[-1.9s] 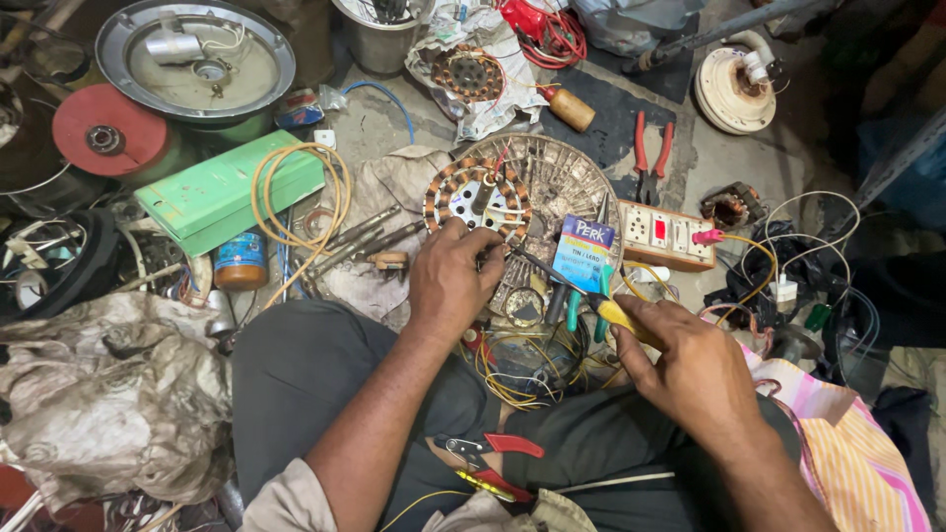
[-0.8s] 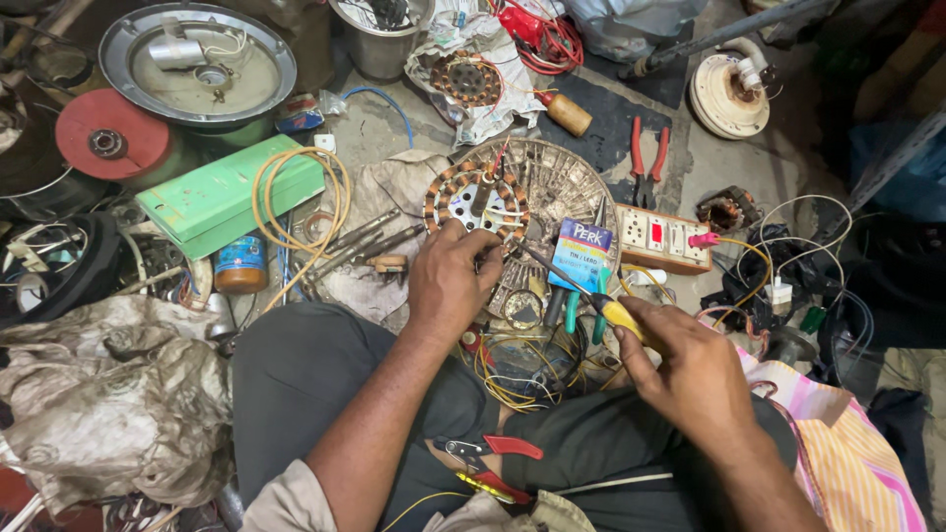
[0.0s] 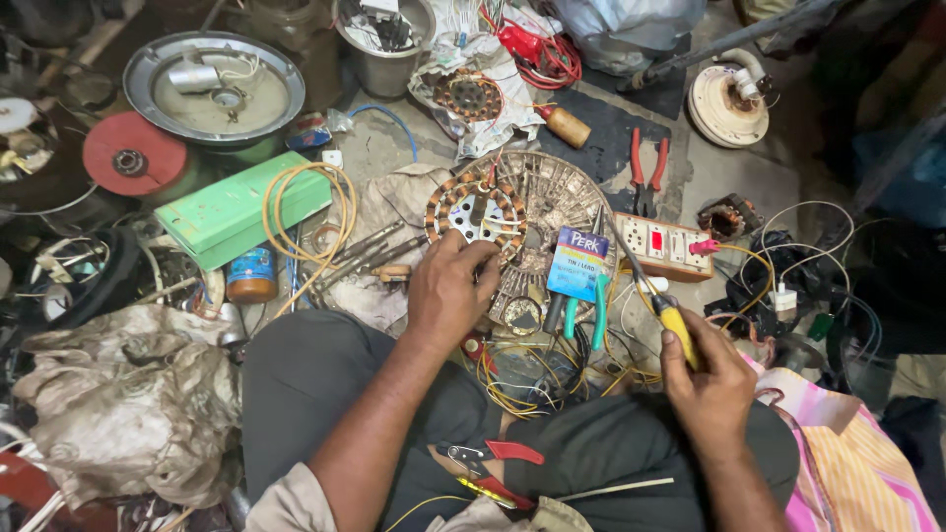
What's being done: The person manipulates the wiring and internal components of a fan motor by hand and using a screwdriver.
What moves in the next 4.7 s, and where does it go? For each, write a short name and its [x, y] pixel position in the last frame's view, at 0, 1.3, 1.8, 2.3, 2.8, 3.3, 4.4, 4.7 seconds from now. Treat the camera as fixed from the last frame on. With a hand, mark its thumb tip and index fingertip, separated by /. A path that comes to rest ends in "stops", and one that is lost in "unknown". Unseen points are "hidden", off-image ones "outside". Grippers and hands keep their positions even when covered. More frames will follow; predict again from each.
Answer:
yellow-handled soldering iron: [659, 303] [616, 323] [584, 316] [582, 316] [582, 314] [588, 310] stops
right hand: [670, 330]/[686, 307] [630, 351]/[640, 318] [603, 347]/[603, 312] [602, 346]/[600, 311] [601, 345]/[603, 312] [608, 341]/[609, 307] stops

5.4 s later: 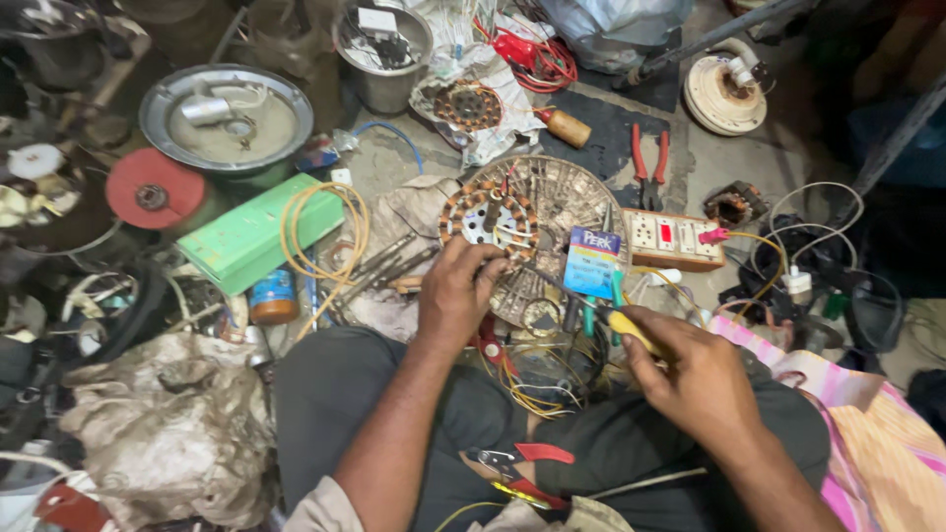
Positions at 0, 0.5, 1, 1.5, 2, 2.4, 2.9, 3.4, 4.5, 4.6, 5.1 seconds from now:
yellow-handled soldering iron: [606, 313] [627, 317] [627, 313] [631, 310] [626, 312] [615, 315] [611, 314] [612, 316] [604, 318] stops
left hand: [504, 266]/[497, 257] [511, 272]/[505, 256] [518, 271]/[517, 257] [513, 268]/[514, 255] [515, 266]/[509, 256] [518, 265]/[509, 257] [520, 268]/[511, 262] stops
right hand: [630, 344]/[633, 310] [646, 344]/[654, 310] [648, 343]/[653, 310] [651, 340]/[655, 307] [646, 342]/[651, 310] [639, 342]/[644, 310] [634, 345]/[633, 311] [632, 345]/[636, 312] [625, 352]/[627, 316] stops

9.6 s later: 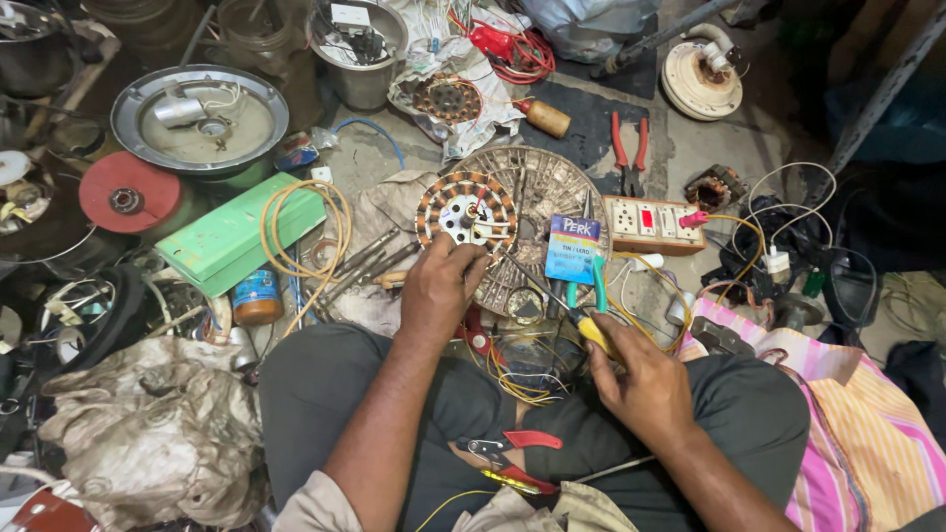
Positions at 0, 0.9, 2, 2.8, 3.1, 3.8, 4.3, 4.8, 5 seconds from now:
yellow-handled soldering iron: [576, 316] [571, 317] [567, 319] [570, 320] [577, 325] [605, 317] [591, 323] [573, 312] [570, 303]
left hand: [487, 262]/[480, 254] [488, 260]/[481, 252] [488, 262]/[480, 253] [488, 261]/[479, 253] [488, 261]/[480, 254] [481, 258]/[482, 239] [483, 252]/[480, 244] [482, 252]/[457, 229] [483, 249]/[454, 230]
right hand: [593, 347]/[599, 315] [585, 347]/[592, 315] [584, 350]/[588, 318] [587, 351]/[588, 318] [592, 358]/[596, 326] [613, 347]/[627, 321] [605, 352]/[614, 323] [591, 341]/[596, 310] [589, 332]/[591, 298]

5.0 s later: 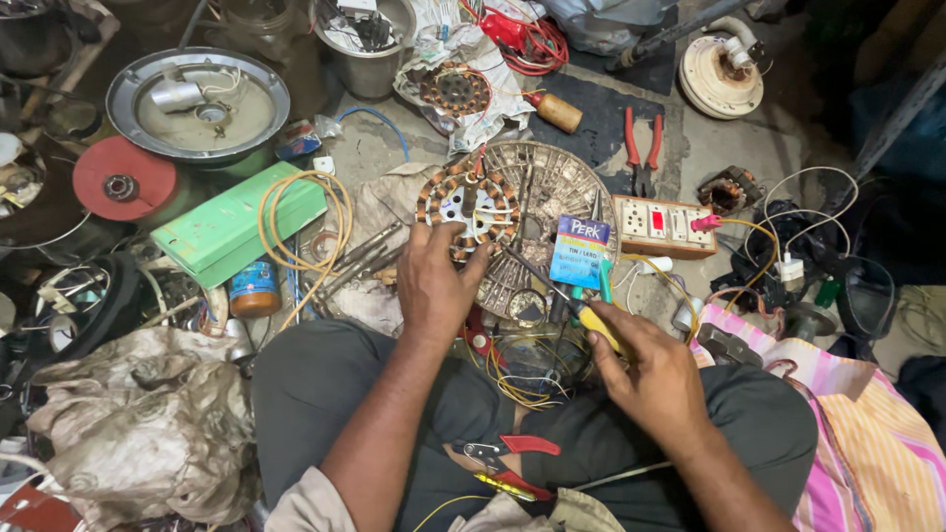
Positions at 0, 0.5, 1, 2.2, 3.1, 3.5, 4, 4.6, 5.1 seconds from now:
yellow-handled soldering iron: [576, 307] [579, 299] [572, 299] [575, 296] [579, 297] [588, 298] [606, 286] [610, 271] [627, 283]
left hand: [488, 248]/[460, 229] [486, 250]/[464, 232] [485, 249]/[466, 231] [486, 251]/[468, 229] [485, 249]/[467, 230] [485, 247]/[466, 230] [483, 250]/[468, 231] [501, 255]/[490, 249] [496, 254]/[490, 245]
right hand: [595, 338]/[598, 303] [600, 329]/[601, 293] [593, 332]/[590, 298] [597, 328]/[592, 293] [601, 331]/[597, 293] [608, 334]/[609, 295] [609, 320]/[618, 295] [599, 310]/[608, 294] [613, 318]/[622, 302]

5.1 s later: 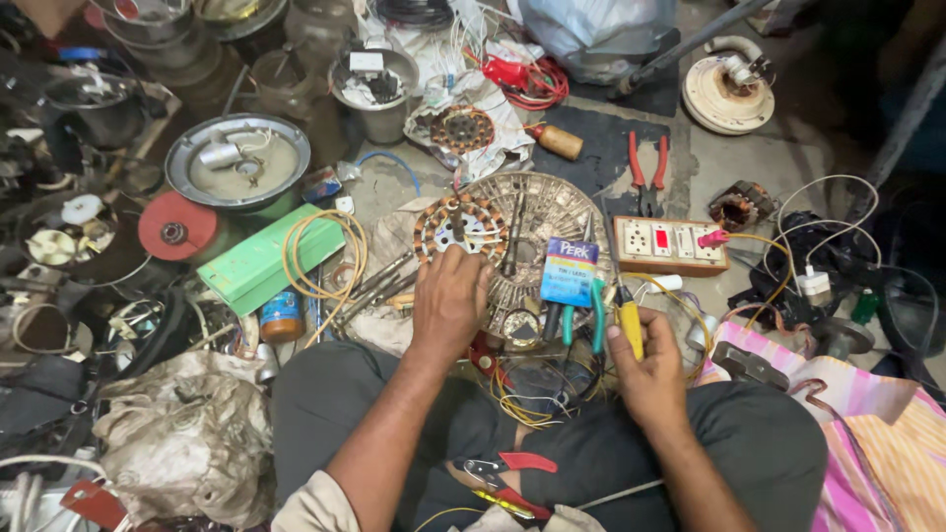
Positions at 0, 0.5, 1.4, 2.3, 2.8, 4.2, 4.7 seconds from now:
yellow-handled soldering iron: [625, 296] [621, 301] [603, 305] [639, 308] [614, 311] [611, 305] [615, 288]
copper-wound fan stator with white center: [461, 233] [463, 235] [452, 222] [478, 254] [469, 261] [463, 256] [463, 256]
left hand: [489, 272]/[483, 263] [482, 270]/[478, 255] [477, 263]/[471, 247] [490, 243]/[478, 220] [470, 253]/[456, 236] [402, 277]/[404, 268] [410, 303]/[411, 289]
right hand: [612, 331]/[621, 315] [611, 334]/[622, 318] [598, 339]/[612, 320] [628, 337]/[643, 322] [610, 345]/[626, 323] [635, 328]/[621, 321] [639, 312]/[629, 301]

